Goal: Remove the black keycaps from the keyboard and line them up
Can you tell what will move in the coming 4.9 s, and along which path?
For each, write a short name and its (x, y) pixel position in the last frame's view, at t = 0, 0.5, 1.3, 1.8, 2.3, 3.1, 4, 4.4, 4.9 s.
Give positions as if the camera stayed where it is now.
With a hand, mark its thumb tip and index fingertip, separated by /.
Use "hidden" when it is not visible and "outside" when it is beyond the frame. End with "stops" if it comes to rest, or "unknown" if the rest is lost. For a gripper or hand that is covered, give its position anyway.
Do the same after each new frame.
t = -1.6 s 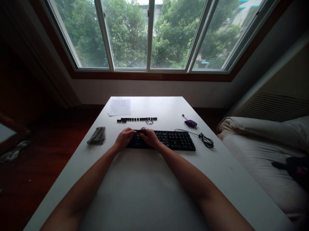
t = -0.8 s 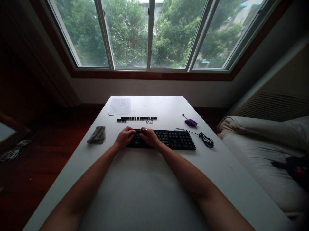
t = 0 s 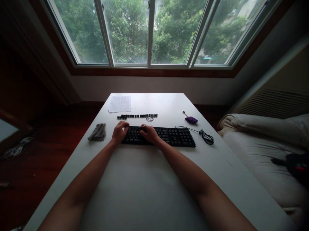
keycap puller: (142, 128) (142, 128) (142, 127) (143, 127) (143, 127) (143, 128) (143, 127) (144, 126) (147, 122)
black keycap: (127, 126) (126, 117) hidden hidden hidden hidden hidden (130, 117) (130, 117)
left hand: (128, 127)/(130, 126) (127, 119)/(129, 117) (129, 119)/(132, 115) (129, 118)/(131, 115) (129, 118)/(131, 116) (129, 118)/(131, 116) (129, 118)/(131, 116) (126, 119)/(128, 118) (132, 128)/(133, 125)
right hand: (141, 131)/(141, 132) (141, 131)/(141, 132) (141, 131)/(141, 131) (142, 131)/(141, 131) (141, 131)/(141, 131) (142, 131)/(141, 131) (142, 131)/(141, 131) (143, 130)/(142, 129) (147, 124)/(147, 122)

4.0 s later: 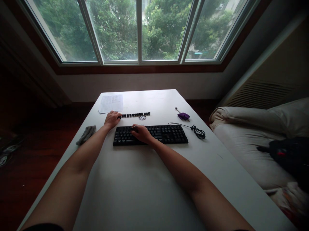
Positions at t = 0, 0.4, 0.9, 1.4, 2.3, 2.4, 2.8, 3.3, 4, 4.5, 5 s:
keycap puller: (134, 128) (135, 126) (138, 122) (136, 119) (133, 120) (132, 121) (130, 124) (131, 125) (135, 125) stops
left hand: (120, 119)/(122, 116) (116, 120)/(119, 118) (123, 128)/(125, 126) (126, 131)/(127, 127) stops
right hand: (133, 132)/(132, 132) (134, 130)/(133, 130) (138, 124)/(138, 121) (137, 120)/(136, 118) (134, 122)/(133, 120) (134, 123)/(132, 121) (132, 126)/(131, 125) (133, 128)/(132, 128) (136, 128)/(135, 127) stops

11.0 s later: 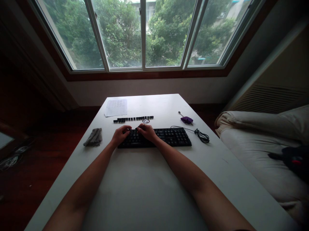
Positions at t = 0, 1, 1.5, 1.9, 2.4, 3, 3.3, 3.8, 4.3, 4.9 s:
keycap puller: (138, 128) (138, 128) (138, 128) (138, 128) (138, 128) (138, 129) (138, 128) (138, 129) (138, 128) (144, 123)
black keycap: (131, 130) (130, 130) (128, 129) (124, 126) (126, 120) (127, 120) hidden hidden hidden (126, 120)
left hand: (130, 132)/(132, 128) (129, 132)/(131, 128) (127, 131)/(129, 128) (123, 128)/(125, 124) (126, 123)/(128, 117) (127, 122)/(130, 119) (127, 121)/(129, 121) (127, 121)/(128, 119) (132, 125)/(134, 125) (137, 133)/(139, 131)
right hand: (138, 129)/(138, 131) (138, 129)/(138, 131) (138, 129)/(138, 131) (138, 129)/(138, 131) (138, 129)/(138, 131) (138, 130)/(138, 130) (138, 130)/(138, 131) (138, 130)/(138, 131) (138, 128)/(138, 129) (146, 122)/(145, 121)

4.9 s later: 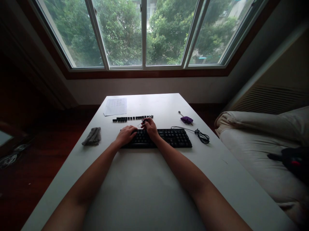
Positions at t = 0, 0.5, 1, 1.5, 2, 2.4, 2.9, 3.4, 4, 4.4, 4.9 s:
keycap puller: (144, 123) (143, 124) (140, 126) (140, 126) (137, 128) (137, 128) (139, 127) (141, 126) (143, 125) (144, 126) (141, 128)
right hand: (146, 121)/(145, 120) (142, 124)/(140, 122) (139, 127)/(137, 125) (139, 127)/(137, 127) (137, 132)/(136, 132) (137, 129)/(136, 129) (138, 126)/(138, 129) (141, 124)/(140, 129) (143, 123)/(142, 128) (145, 122)/(143, 127) (142, 124)/(142, 127)

